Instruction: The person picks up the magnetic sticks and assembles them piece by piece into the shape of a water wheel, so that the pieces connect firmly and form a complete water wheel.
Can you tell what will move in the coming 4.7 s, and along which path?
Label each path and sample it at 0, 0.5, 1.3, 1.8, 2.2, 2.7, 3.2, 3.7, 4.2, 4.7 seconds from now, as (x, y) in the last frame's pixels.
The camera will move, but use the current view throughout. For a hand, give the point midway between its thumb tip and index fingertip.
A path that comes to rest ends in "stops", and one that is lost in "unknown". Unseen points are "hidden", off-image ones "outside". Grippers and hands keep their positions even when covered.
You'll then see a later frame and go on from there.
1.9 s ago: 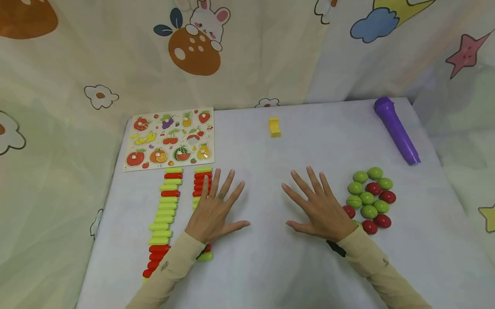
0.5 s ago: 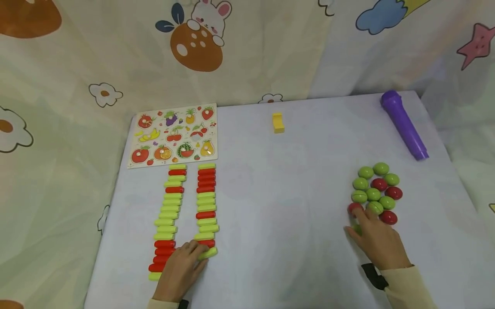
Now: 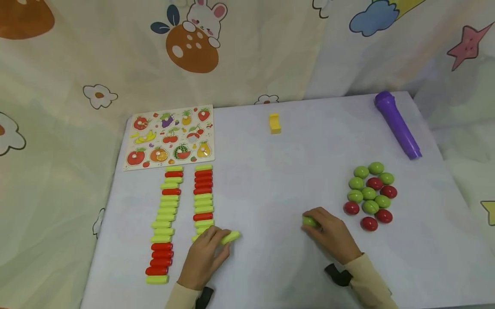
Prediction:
green magnetic ball: (309, 221) (272, 218) (276, 213) (276, 214) (275, 213) (269, 208) (263, 204) (265, 204) (264, 208) (265, 208)
lime green magnetic stick: (230, 237) (258, 222) (262, 218) (261, 219) (264, 224) (265, 226) (273, 217) (279, 214) (280, 209) (280, 208)
red magnetic stick: (205, 246) (205, 246) (203, 247) (231, 232) (256, 215) (258, 216) (257, 217) (257, 219) (265, 225) (266, 227)
lime green magnetic stick: (196, 238) (196, 238) (196, 238) (196, 238) (196, 238) (196, 238) (196, 238) (210, 237) (223, 230) (251, 217)
left hand: (232, 241) (257, 226) (208, 251) (235, 235) (258, 218) (263, 216) (260, 213) (225, 233) (221, 238) (247, 221)
right hand: (305, 224) (272, 220) (277, 216) (277, 216) (275, 217) (270, 212) (268, 211) (278, 213) stops

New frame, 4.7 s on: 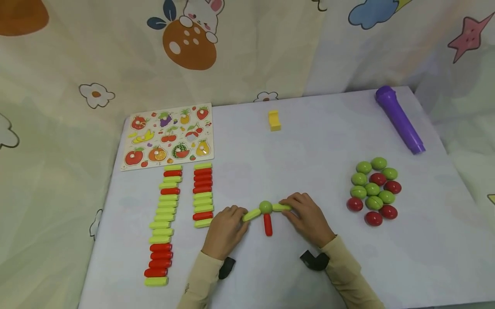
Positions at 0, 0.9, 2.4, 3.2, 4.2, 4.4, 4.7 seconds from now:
lime green magnetic stick: (282, 207) (282, 204) (265, 190) (256, 194) (251, 212) stops
red magnetic stick: (268, 225) (272, 223) (283, 202) (277, 196) (260, 192) stops
lime green magnetic stick: (251, 215) (254, 216) (278, 220) (281, 215) (278, 198) stops
lime green magnetic stick: hidden (223, 226) (257, 219) (262, 225) (278, 216) stops
lime green magnetic stick: (203, 223) hidden (208, 223) (247, 218) (270, 224) stops
red magnetic stick: (203, 215) (203, 215) (203, 215) (203, 215) (204, 217) (204, 215) (236, 222)
left hand: (248, 220) (215, 229) (219, 223) (250, 220) (204, 220) (205, 218) (236, 224)
right hand: (283, 211) (285, 206) (286, 204) (281, 219) (278, 216) (277, 216) (274, 218)

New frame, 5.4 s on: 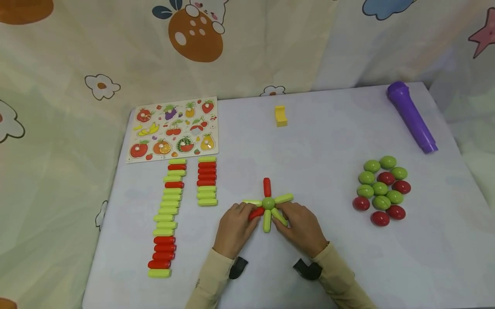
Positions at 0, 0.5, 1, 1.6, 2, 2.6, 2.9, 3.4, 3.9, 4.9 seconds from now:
lime green magnetic stick: (253, 203) (252, 202) (253, 201) (253, 198) (252, 197) (253, 191) (254, 189) (256, 187) (262, 186) (260, 183)
red magnetic stick: (267, 187) (267, 186) (268, 186) (268, 184) (266, 184) (271, 181) (273, 183) (272, 183) (275, 182) (279, 192)
lime green magnetic stick: (284, 198) (284, 198) (284, 198) (284, 196) (284, 194) (280, 195) (280, 196) (284, 196) (285, 196) (285, 208)
lime green magnetic stick: (279, 216) (279, 215) (279, 215) (278, 214) (280, 211) (276, 213) (273, 215) (275, 215) (274, 217) (267, 227)
red magnetic stick: (257, 213) (256, 212) (258, 211) (258, 208) (257, 208) (259, 202) (257, 200) (256, 202) hidden hidden
red magnetic ball: (361, 203) (361, 203) (361, 203) (361, 203) (361, 203) (361, 203) (361, 203) (352, 201) (344, 199) (290, 183)
left hand: (260, 215) (259, 214) (260, 213) (261, 209) (261, 210) (260, 197) (263, 198) (265, 198) (281, 198) (283, 208)
right hand: (276, 216) (276, 215) (276, 214) (276, 213) (278, 211) (284, 196) (283, 198) (332, 189) (341, 200) (319, 183)

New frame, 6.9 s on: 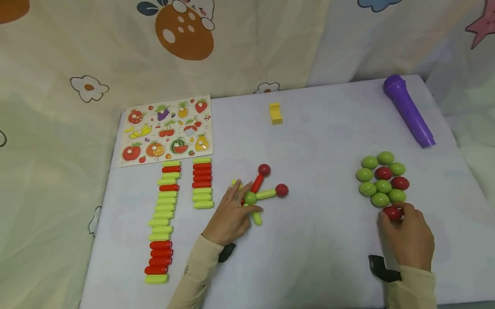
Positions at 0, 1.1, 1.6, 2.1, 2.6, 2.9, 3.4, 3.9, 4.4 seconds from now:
green magnetic ball: (251, 198) (254, 196) (253, 197) (268, 200) (268, 201) (260, 199) (269, 204) hidden hidden
lime green magnetic stick: (236, 185) (242, 186) (243, 186) (253, 198) (255, 202) (251, 207) (266, 218) hidden hidden
red magnetic stick: (258, 183) (261, 182) (261, 182) (267, 184) (266, 184) (250, 186) (255, 198) (250, 197) (249, 196)
lime green magnetic stick: (266, 194) (270, 192) (269, 192) (280, 188) (279, 189) (265, 183) (266, 188) (263, 182) (262, 182)
lime green magnetic stick: (257, 216) (266, 208) (267, 207) (285, 204) (284, 204) (276, 192) stops
lime green magnetic stick: hidden (248, 211) (248, 212) (272, 218) (271, 218) (271, 213) (286, 210) (289, 210) (289, 207)
red magnetic stick: (244, 203) hidden (240, 202) (262, 209) (258, 214) (260, 216) (278, 221) (283, 227) (281, 226)
red magnetic ball: (265, 170) (267, 168) (267, 168) (265, 169) (265, 170) (240, 174) (239, 192) stops
red magnetic ball: (282, 190) (285, 187) (284, 187) (290, 177) (289, 178) (269, 169) (263, 173) stops
red magnetic ball: (392, 214) (281, 219) (280, 219) (302, 206) (302, 207) (290, 185) (287, 177) stops
green magnetic ball: (380, 199) (380, 199) (381, 202) (358, 201) (350, 202) (348, 201) (313, 214) (308, 216) (304, 208)
left hand: (255, 214) (260, 205) (243, 219) (269, 224) (258, 204) (256, 209) (269, 216) (286, 211) (287, 207)
right hand: (393, 213) (287, 218) (386, 202) (362, 201) (354, 202) (352, 202) (316, 216) (310, 218) (308, 211)

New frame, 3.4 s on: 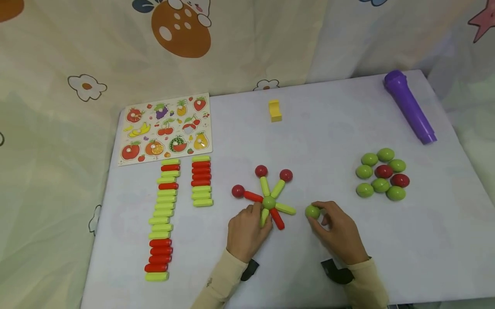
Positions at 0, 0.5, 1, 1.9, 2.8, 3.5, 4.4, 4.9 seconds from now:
lime green magnetic stick: (265, 216) hidden hidden (263, 217) (278, 212) (277, 214) (274, 205) (274, 185)
red magnetic stick: (254, 197) (249, 196) (248, 195) hidden hidden hidden hidden (269, 209)
lime green magnetic stick: (265, 186) (262, 180) (261, 180) (256, 181) (237, 201) (237, 200) hidden hidden
lime green magnetic stick: (278, 189) (280, 188) (277, 187) (273, 183) (244, 180) (245, 180) (246, 180) hidden
lime green magnetic stick: (285, 209) (288, 208) (288, 205) (283, 200) (268, 181) (268, 181) (265, 180) (246, 177)
red magnetic stick: (277, 219) (282, 225) (280, 224) (277, 213) (279, 193) (280, 195) (276, 192) (264, 176)
red magnetic ball: (238, 191) (237, 191) (237, 190) hidden hidden hidden (245, 228) (276, 222)
red magnetic ball: (261, 171) (261, 171) (260, 170) (250, 171) (228, 202) (227, 202) hidden hidden
red magnetic ball: (286, 175) (286, 175) (285, 174) (279, 170) (240, 174) (239, 174) (237, 173) (224, 200)
green magnetic ball: (312, 212) (307, 214) (302, 207) (300, 199) (272, 168) (273, 169) (270, 166) (239, 168)
green magnetic ball: (365, 190) (365, 190) (365, 190) (350, 195) (307, 198) (293, 193) (292, 189) (269, 162)
green magnetic ball: (396, 193) (396, 193) (396, 193) (396, 193) (396, 193) (396, 193) (384, 199) (329, 200)
green magnetic ball: (381, 185) (381, 185) (381, 185) (381, 185) (381, 185) (381, 185) (375, 185) (348, 181)
left hand: (268, 214) (285, 209) (286, 206) (269, 201) (276, 194) (279, 196) (265, 197) (263, 193)
right hand: (316, 213) (309, 216) (307, 209) (351, 195) (308, 199) (295, 196) (386, 196) (329, 197)

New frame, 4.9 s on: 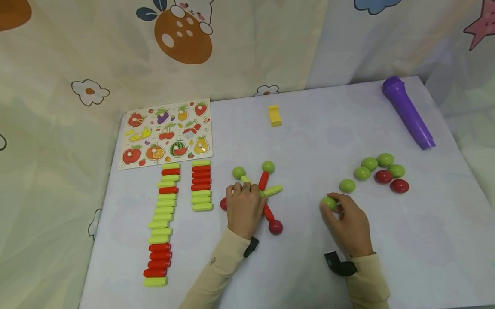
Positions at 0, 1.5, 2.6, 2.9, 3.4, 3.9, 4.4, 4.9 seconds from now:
lime green magnetic stick: (202, 207) (202, 207) (204, 207) (203, 207) (203, 208) (267, 209) (290, 176) (281, 182)
green magnetic ball: (329, 204) (291, 194) stops
green magnetic ball: (347, 185) hidden (349, 172) (350, 173) (357, 170) stops
left hand: (263, 197) (271, 208) (205, 211) (205, 211) (205, 210) (266, 211) (273, 205) (272, 204)
right hand: (329, 202) (310, 185) (333, 181) (339, 180) (338, 181) (277, 211) (291, 177) (283, 182)

